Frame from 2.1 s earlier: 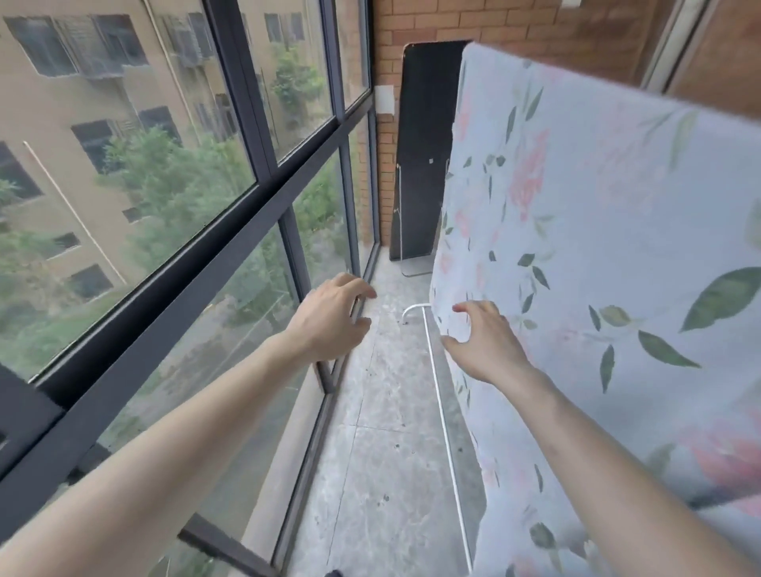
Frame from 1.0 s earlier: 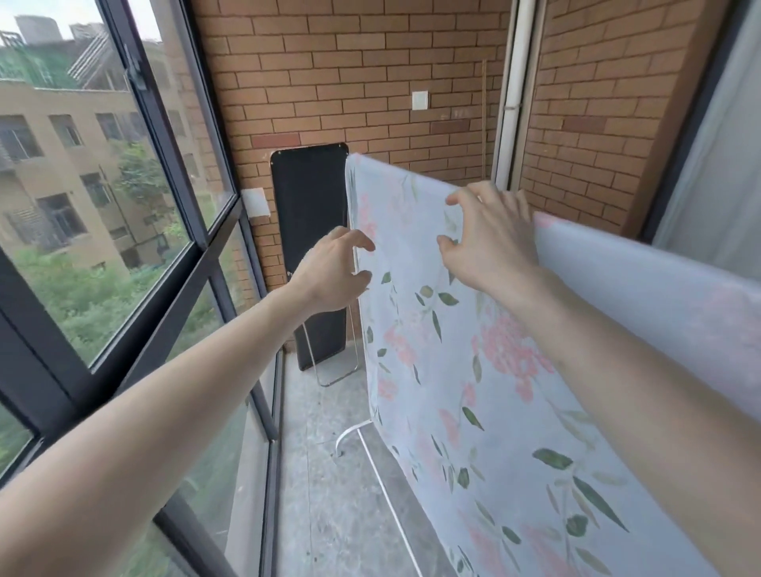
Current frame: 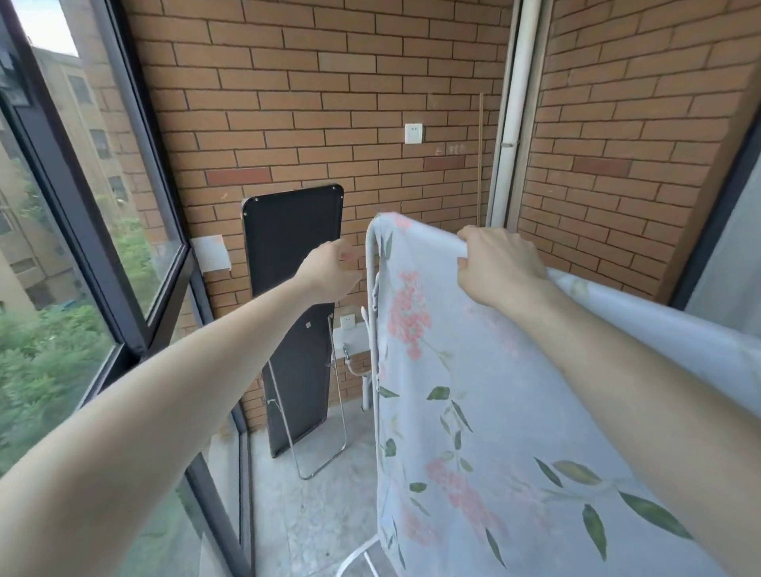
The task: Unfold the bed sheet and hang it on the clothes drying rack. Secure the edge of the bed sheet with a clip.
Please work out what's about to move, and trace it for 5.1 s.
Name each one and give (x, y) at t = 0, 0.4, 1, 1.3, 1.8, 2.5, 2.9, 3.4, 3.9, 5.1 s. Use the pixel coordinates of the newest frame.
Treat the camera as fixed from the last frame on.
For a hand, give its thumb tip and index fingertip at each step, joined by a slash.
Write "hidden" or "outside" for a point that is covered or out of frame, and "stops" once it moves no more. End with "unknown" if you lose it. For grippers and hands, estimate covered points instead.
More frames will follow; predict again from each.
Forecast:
floral bed sheet: (523, 416) (492, 397) (484, 377) (492, 394) (484, 395) (479, 356) stops
left hand: (353, 271)/(353, 254) (383, 240)/(378, 247) (349, 198)/(353, 207) (368, 219)/(363, 226) (368, 225)/(379, 214) (317, 293)/(327, 284) (306, 306)/(316, 298) (332, 290)/(341, 288) (349, 279)/(358, 275) (437, 285)/(428, 290)
right hand: (467, 257)/(463, 243) (419, 229)/(415, 222) (398, 209)/(422, 226) (405, 213)/(420, 224) (397, 219)/(398, 217) (343, 305)/(344, 291) (328, 316)/(334, 302) (354, 306)/(368, 298) (377, 286)/(390, 280) (451, 297)/(463, 298)

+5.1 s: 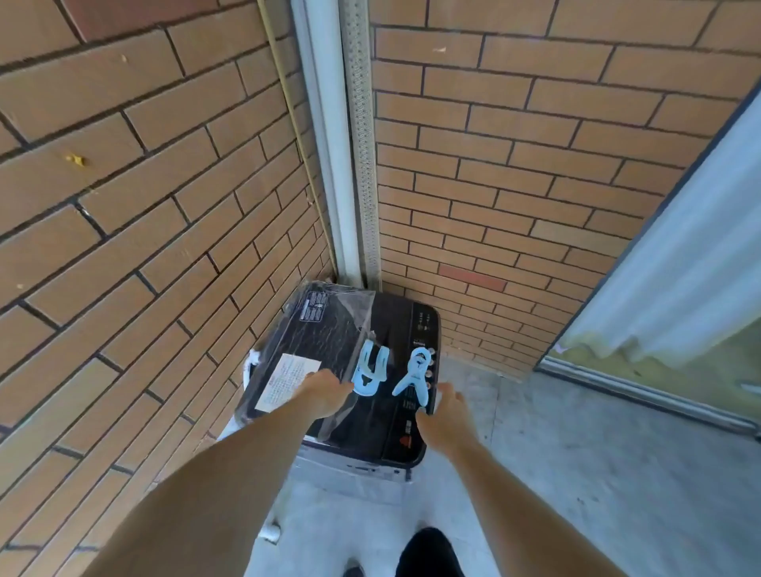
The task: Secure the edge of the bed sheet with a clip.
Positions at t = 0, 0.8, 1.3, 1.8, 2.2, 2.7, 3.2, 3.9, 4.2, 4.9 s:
large light blue clip: (370, 369) (374, 361) (346, 371) (303, 398) (399, 545) outside hidden hidden hidden hidden
large light blue clip: (416, 374) (418, 367) (390, 339) (320, 348) (318, 447) outside hidden hidden hidden hidden
left hand: (352, 378)/(337, 399) (375, 367)/(359, 376) (331, 361)/(332, 377) (305, 382)/(283, 405) (385, 506)/outside outside unknown
right hand: (420, 413)/(434, 388) (398, 371)/(424, 380) (390, 348)/(398, 343) (331, 338)/(327, 329) (330, 427)/(300, 417) outside unknown

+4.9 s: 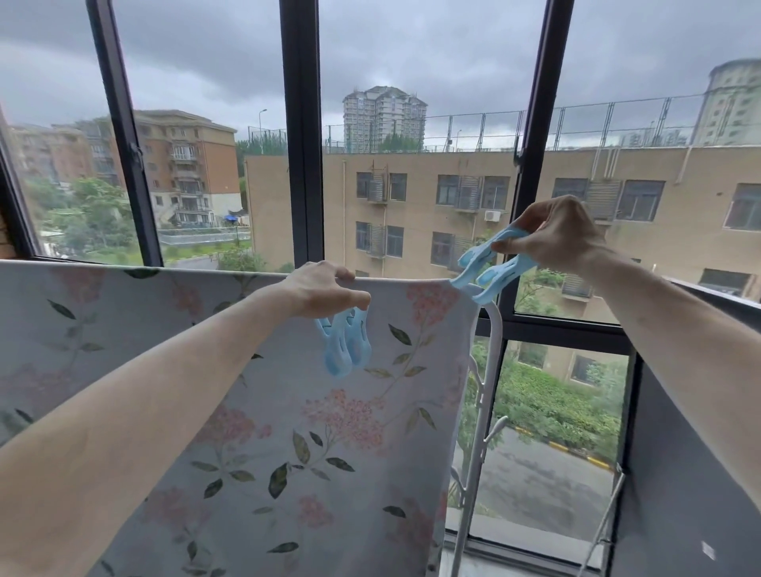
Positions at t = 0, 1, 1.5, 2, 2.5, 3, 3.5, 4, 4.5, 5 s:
floral bed sheet: (250, 428) (250, 428) (250, 428) (250, 428) (250, 428) (250, 428) (250, 428) (250, 428) outside outside
large light blue clip: (344, 337) (343, 339) (294, 352) outside outside outside outside outside outside outside
large light blue clip: (492, 265) (490, 282) (496, 280) hidden hidden hidden hidden hidden hidden hidden
left hand: (368, 299)/(356, 279) (367, 303)/(356, 277) (295, 343)/(276, 280) outside outside outside outside outside outside outside
right hand: (491, 249)/(506, 237) (481, 279)/(493, 230) (366, 318)/(355, 292) (108, 376)/(95, 343) outside outside outside outside outside outside

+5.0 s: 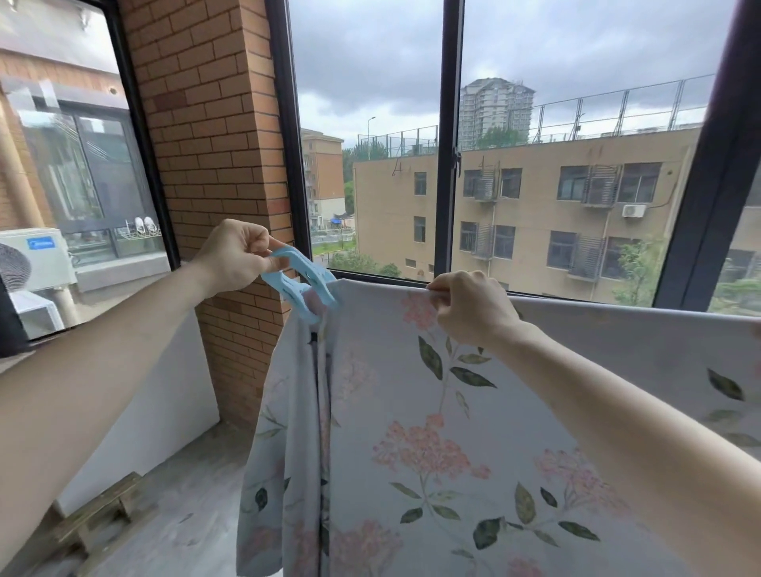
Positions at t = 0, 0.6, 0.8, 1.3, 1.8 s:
floral bed sheet: (511, 446) (514, 443) (513, 449) (528, 470) (528, 470)
left hand: (279, 266)/(249, 261) (288, 265)/(258, 260) (292, 276)/(277, 275) (357, 330)/(373, 282) (406, 367)/(431, 306)
right hand: (441, 296)/(427, 292) (443, 297)/(430, 298) (444, 298)/(431, 296) (465, 322)/(452, 284) (691, 388)/(692, 311)

